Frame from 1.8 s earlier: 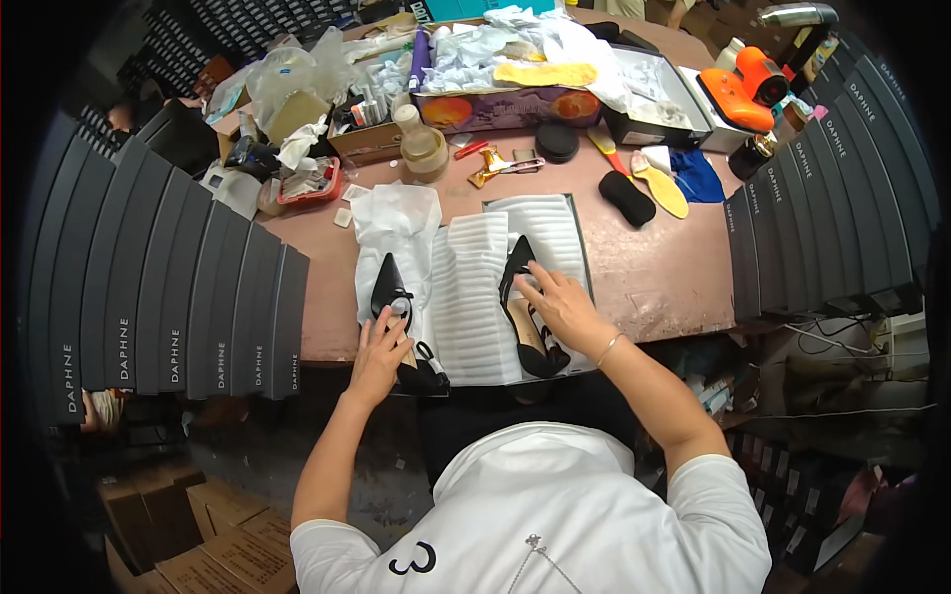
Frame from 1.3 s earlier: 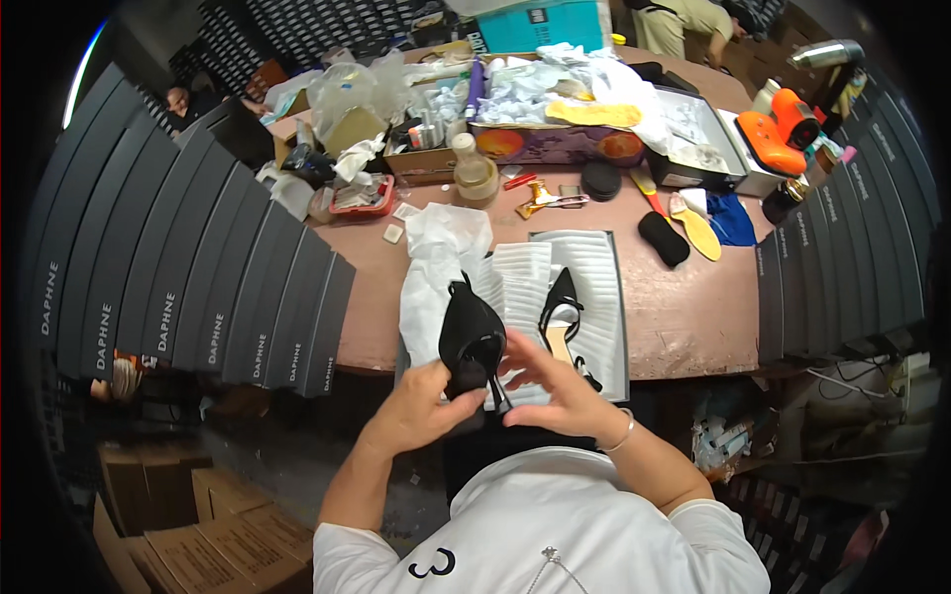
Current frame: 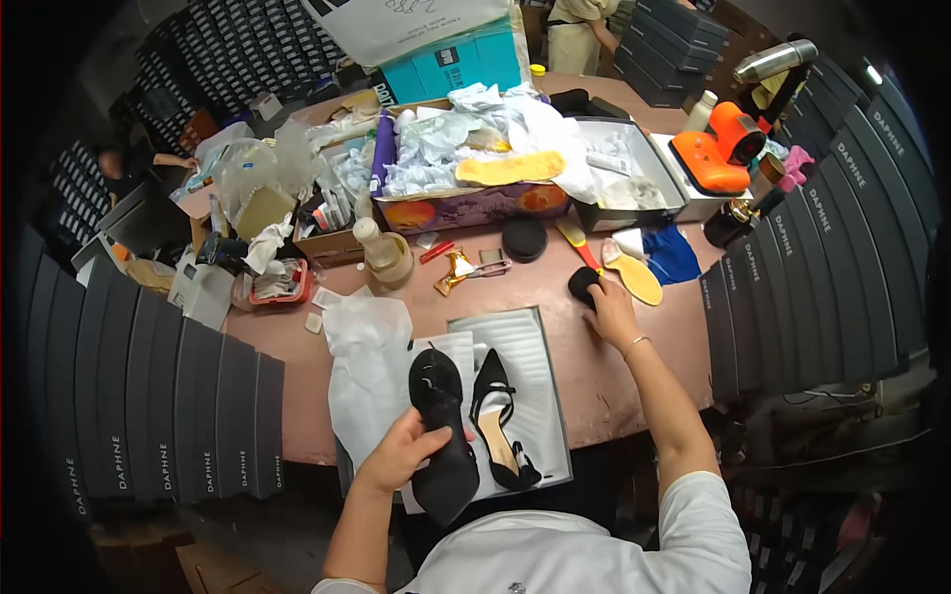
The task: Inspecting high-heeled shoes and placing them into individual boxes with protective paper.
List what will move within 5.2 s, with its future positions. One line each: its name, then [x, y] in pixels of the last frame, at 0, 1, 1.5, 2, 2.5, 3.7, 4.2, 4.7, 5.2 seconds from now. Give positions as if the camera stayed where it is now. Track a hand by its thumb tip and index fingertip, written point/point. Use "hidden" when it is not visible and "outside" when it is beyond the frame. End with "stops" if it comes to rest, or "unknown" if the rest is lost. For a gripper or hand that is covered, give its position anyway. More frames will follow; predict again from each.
black high-heeled shoe: [441, 434] [414, 443] [401, 497] [394, 448] stops
black high-heeled shoe: [498, 423] [498, 423] [498, 423] [506, 430] [491, 368] [424, 469] [424, 483] [465, 467] [477, 463]
black shoe sponge: [587, 288] [497, 391] [429, 486] [574, 441] [636, 428] [516, 520] [595, 371] stops
left hand: [447, 431]/[454, 407] [432, 477]/[429, 445] [407, 496]/[415, 477] [476, 448]/[490, 435] [497, 390]/[504, 375] [361, 417]/[431, 422] [359, 431]/[432, 445] [453, 483]/[479, 464] [482, 498]/[480, 458]
right hand: [591, 307]/[592, 282] [525, 399]/[492, 387] [453, 509]/[420, 486] [582, 450]/[578, 423] [639, 427]/[644, 396] [536, 523]/[504, 512] [523, 478]/[514, 423] [520, 514]/[487, 490] [513, 513]/[478, 503]

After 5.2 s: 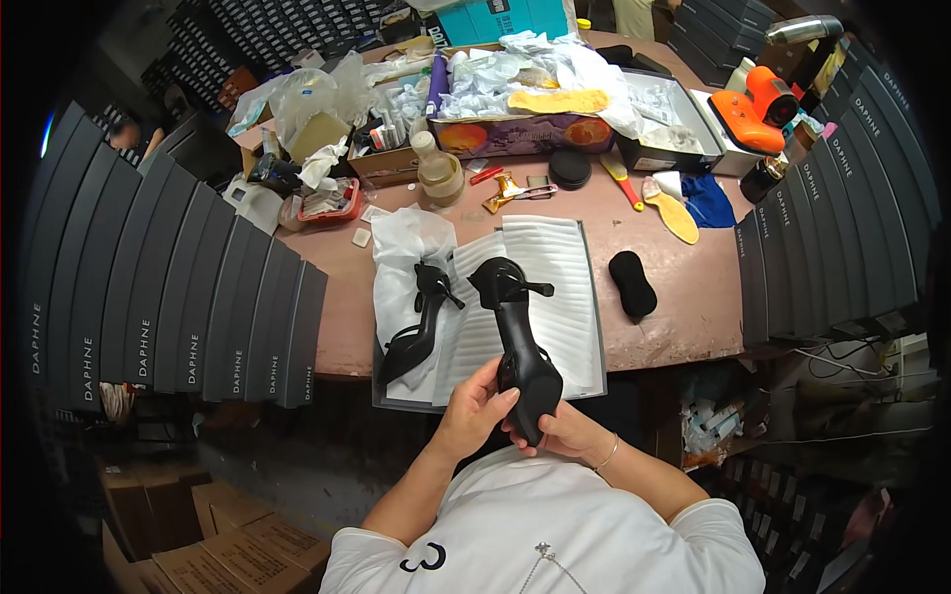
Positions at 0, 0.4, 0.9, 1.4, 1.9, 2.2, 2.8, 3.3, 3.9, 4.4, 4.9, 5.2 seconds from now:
black high-heeled shoe: [519, 345] [530, 340] [530, 358] [657, 308] [647, 324] [661, 325] [697, 374] [591, 361] [544, 361] [488, 306] [425, 273] [378, 259]
white shoe dust bag: hidden hidden hidden [570, 331] [561, 312] [665, 165] [599, 193] [572, 272] [512, 283] [507, 314] [465, 337] [408, 280]
ribbed white foam sheet: [547, 304] [547, 304] [547, 304] [496, 281] [623, 297] stops
left hand: [518, 391]/[519, 353] [519, 423]/[522, 376] [477, 343]/[489, 290] [622, 235]/[633, 245] [543, 282]/[540, 260] [552, 151]/[553, 169] [539, 239]/[532, 229] [503, 363]/[486, 327] [440, 344]/[428, 326] [551, 418]/[563, 401] [412, 363]/[433, 346] [417, 339]/[394, 314]
right hand: [546, 416]/[510, 409] [517, 433]/[503, 408] [563, 445]/[542, 375] [673, 435]/[621, 341] [657, 357]/[632, 331] [687, 353]/[645, 337] [740, 463]/[686, 392] [597, 408]/[584, 350] [542, 365]/[537, 324] [480, 342]/[484, 299] [445, 375]/[461, 314] [579, 346]/[510, 333]

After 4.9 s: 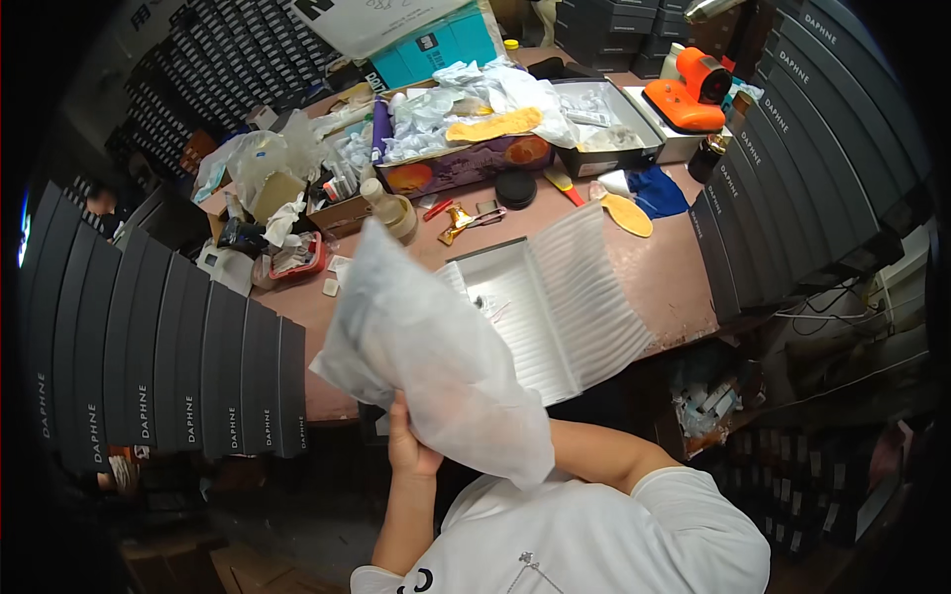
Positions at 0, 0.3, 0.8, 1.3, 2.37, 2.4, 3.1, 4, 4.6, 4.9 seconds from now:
black high-heeled shoe: [399, 361] [399, 361] [399, 361] [399, 361] [411, 330] [408, 338] [470, 400] [447, 402] [477, 335] [528, 318]
black high-heeled shoe: [383, 312] [340, 305] [480, 343] [504, 350] hidden hidden hidden hidden hidden hidden
white shoe dust bag: [428, 364] [367, 320] [486, 351] [514, 357] hidden hidden hidden hidden hidden hidden
white shoe dust bag: [369, 305] [369, 305] [369, 305] [369, 305] [369, 305] [369, 305] [369, 305] [369, 305] [369, 305] [399, 278]
ribbed white foam sheet: [587, 304] [587, 304] [587, 304] [470, 357] [535, 311] [531, 311] [538, 303] stops
left hand: [390, 397]/[409, 378] [390, 374]/[367, 354] [479, 447]/[482, 436] [514, 429]/[497, 401] [431, 346]/[415, 332] [413, 362]/[397, 350] [456, 405]/[476, 399] [429, 403]/[453, 393] [359, 246]/[343, 233] [378, 232]/[376, 256]
right hand: [423, 403]/[429, 344] [539, 355]/[477, 355] [500, 367]/[502, 346] [505, 293]/[512, 267] [514, 390]/[519, 356] [513, 394]/[518, 360] [492, 371]/[481, 341] [481, 396]/[465, 387] [547, 396]/[518, 372] [610, 338]/[562, 324]

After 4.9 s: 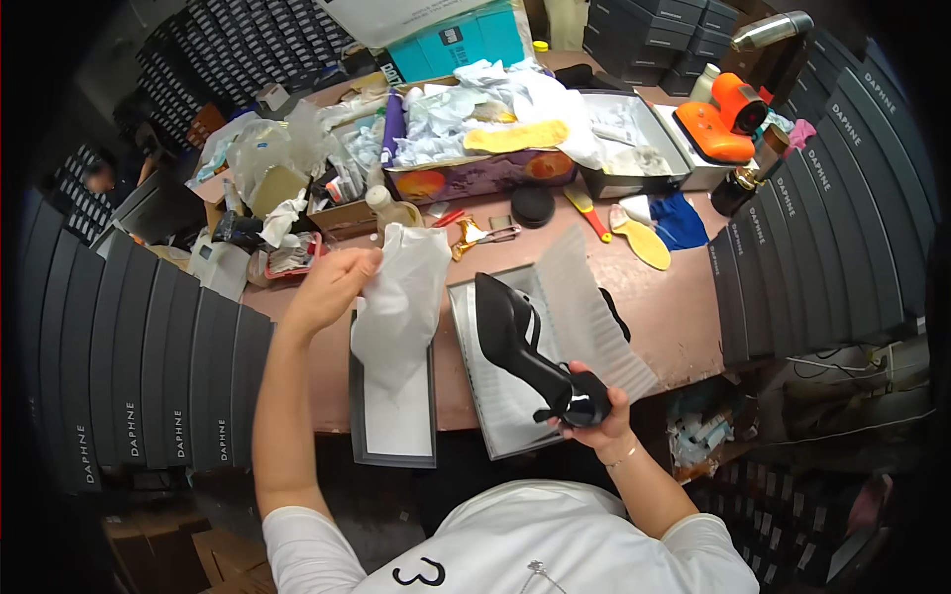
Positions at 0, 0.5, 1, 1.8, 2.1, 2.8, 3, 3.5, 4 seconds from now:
black high-heeled shoe: [535, 361] [511, 455] [462, 453] [414, 394] [382, 370] [518, 310] [510, 329] [517, 341] hidden
white shoe dust bag: [398, 304] [424, 351] [400, 368] [449, 408] [424, 410] [512, 321] [499, 336] [505, 341] hidden
ribbed white foam sheet: [572, 327] [572, 327] [572, 327] [572, 327] [572, 327] [572, 327] [572, 327] [571, 332] [478, 318]
gray DAPHNE shoebox lid: [395, 394] [395, 394] [395, 394] [395, 394] [395, 394] [395, 394] [395, 394] [394, 390] [546, 357]
left hand: [377, 254]/[374, 278] [440, 414]/[437, 411] [415, 410]/[392, 365] [534, 515]/[546, 494] [393, 453]/[369, 420] [537, 364]/[529, 344] [469, 396]/[447, 361] [439, 418]/[425, 417] [518, 405]/[503, 374]
right hand: [618, 386]/[569, 365] [591, 432]/[534, 432] [514, 434]/[482, 442] [430, 403]/[424, 383] [410, 471]/[405, 427] [530, 382]/[553, 340] [524, 393]/[545, 348] [572, 357]/[579, 335] [614, 352]/[602, 331]

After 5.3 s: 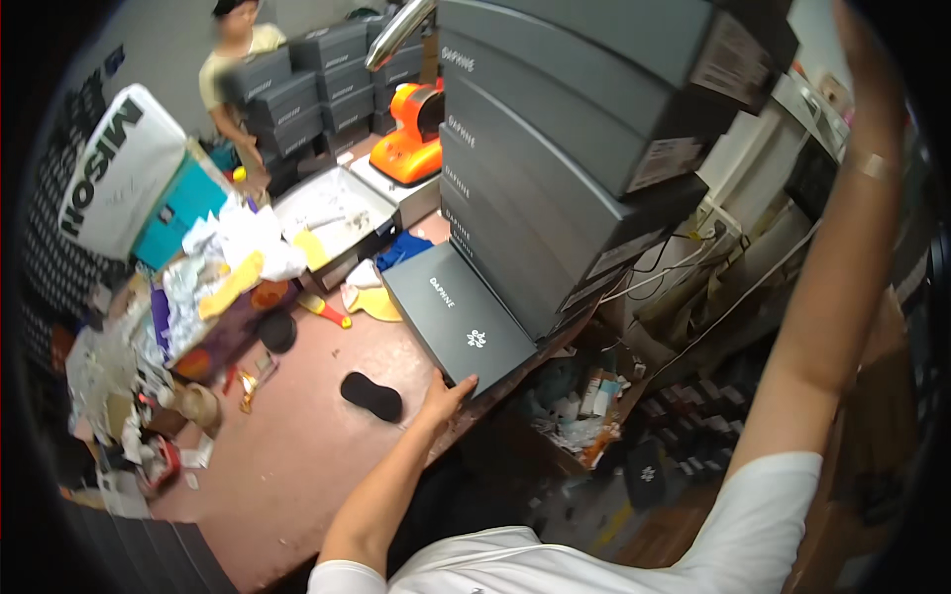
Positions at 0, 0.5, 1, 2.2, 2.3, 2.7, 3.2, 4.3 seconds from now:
gray shoebox base: [438, 356] [443, 355] [409, 378] stops
gray shoebox base: hidden hidden hidden outside [300, 549] [294, 554] [214, 540] [214, 540]
gray DAPHNE shoebox lid: hidden hidden hidden [256, 519] [288, 500] [284, 489] [266, 549] outside
left hand: [472, 377]/[454, 363] [499, 377]/[471, 368] [360, 522]/[355, 506] [237, 552]/[246, 523] [281, 523]/[289, 510] [293, 526]/[298, 507] [258, 556]/[237, 542] [336, 542]/[290, 519]

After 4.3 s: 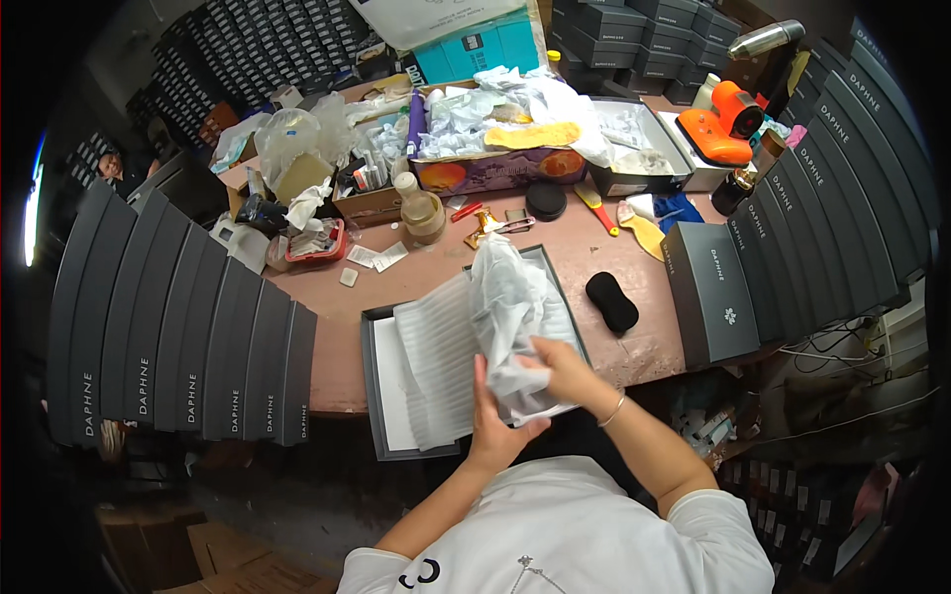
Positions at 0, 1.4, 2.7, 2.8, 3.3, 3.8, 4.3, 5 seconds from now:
white shoe dust bag: [510, 319] [395, 326] stops
black high-heeled shoe: [508, 304] [527, 318] [487, 408] [496, 419] [469, 387] [470, 402] [474, 404] [460, 405]
white shoe toe insert: hidden [554, 321] [474, 384] [483, 395] [513, 349] [520, 356] stops
white paper stuffing wad: hidden hidden hidden hidden [462, 371] [462, 381] [503, 315] [503, 315]
left hand: [528, 407]/[484, 362] [400, 347]/[386, 321] [441, 385]/[490, 377] [449, 389]/[499, 389] [419, 370]/[475, 374] [422, 383]/[463, 372] [426, 385]/[458, 367] [423, 345]/[432, 336]
right hand: [517, 364]/[514, 358] [590, 333]/[596, 338] [475, 409]/[458, 355] [484, 417]/[469, 363] [517, 367]/[513, 344] [488, 398]/[490, 391] [429, 388]/[448, 387] [457, 435]/[450, 417]

